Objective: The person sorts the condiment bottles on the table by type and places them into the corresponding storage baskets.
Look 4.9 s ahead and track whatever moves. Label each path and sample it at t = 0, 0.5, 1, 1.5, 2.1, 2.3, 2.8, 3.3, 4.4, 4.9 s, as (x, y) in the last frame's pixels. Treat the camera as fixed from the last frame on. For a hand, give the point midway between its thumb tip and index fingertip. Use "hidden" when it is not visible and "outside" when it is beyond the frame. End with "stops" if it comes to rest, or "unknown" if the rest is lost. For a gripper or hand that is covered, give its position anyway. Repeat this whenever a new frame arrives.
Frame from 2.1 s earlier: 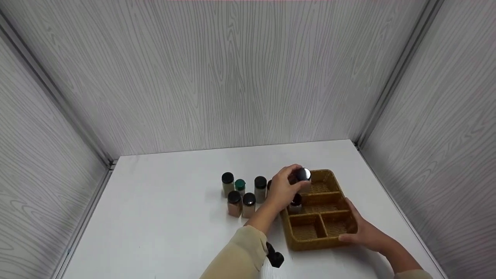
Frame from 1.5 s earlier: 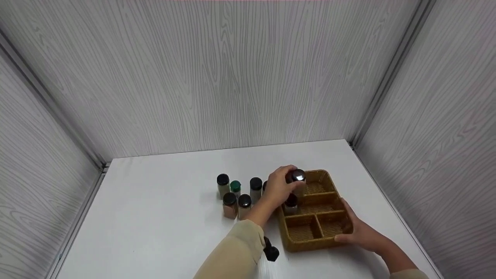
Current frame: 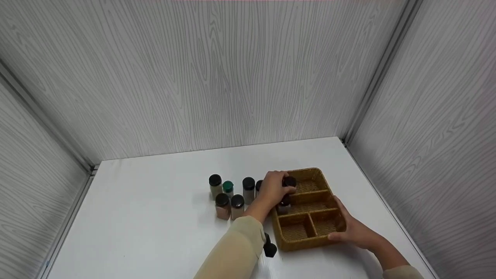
left hand: (290, 177) (289, 180) (289, 179) (289, 172) (289, 174) (285, 175) (256, 187) (229, 192) (219, 197) (219, 197)

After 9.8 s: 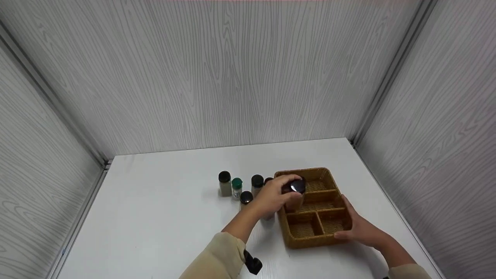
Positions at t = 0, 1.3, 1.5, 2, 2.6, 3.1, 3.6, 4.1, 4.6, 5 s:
black-capped reddish spice bottle: (295, 195) (306, 196) (305, 196) (305, 198) stops
left hand: (298, 182) (309, 184) (308, 183) (305, 185) (305, 190) (305, 191) (306, 193) (305, 192) (304, 188) (296, 184)

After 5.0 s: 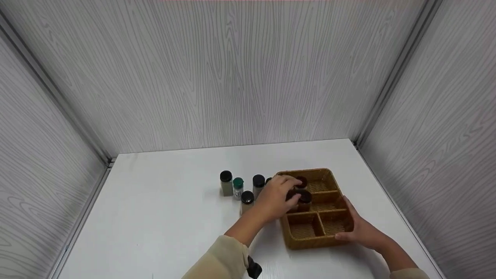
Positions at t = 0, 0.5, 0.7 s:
left hand: (297, 184) (270, 184) (261, 186)

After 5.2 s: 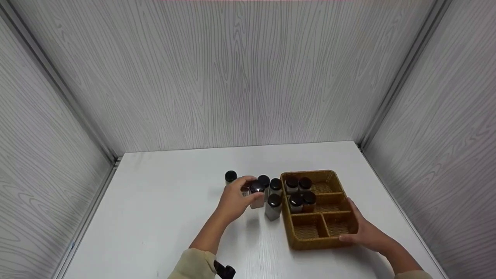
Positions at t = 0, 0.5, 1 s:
black-capped beige spice bottle: (257, 194) (265, 190) (282, 186)
left hand: (257, 183) (267, 178) (283, 174)

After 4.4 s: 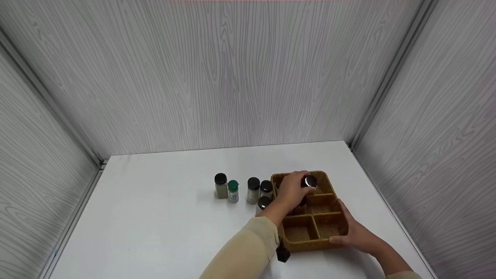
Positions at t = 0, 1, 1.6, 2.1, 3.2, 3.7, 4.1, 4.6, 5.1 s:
left hand: (310, 177) (308, 179) (307, 182) (307, 180) (305, 177) (293, 174) (272, 174) (253, 174) (252, 177)

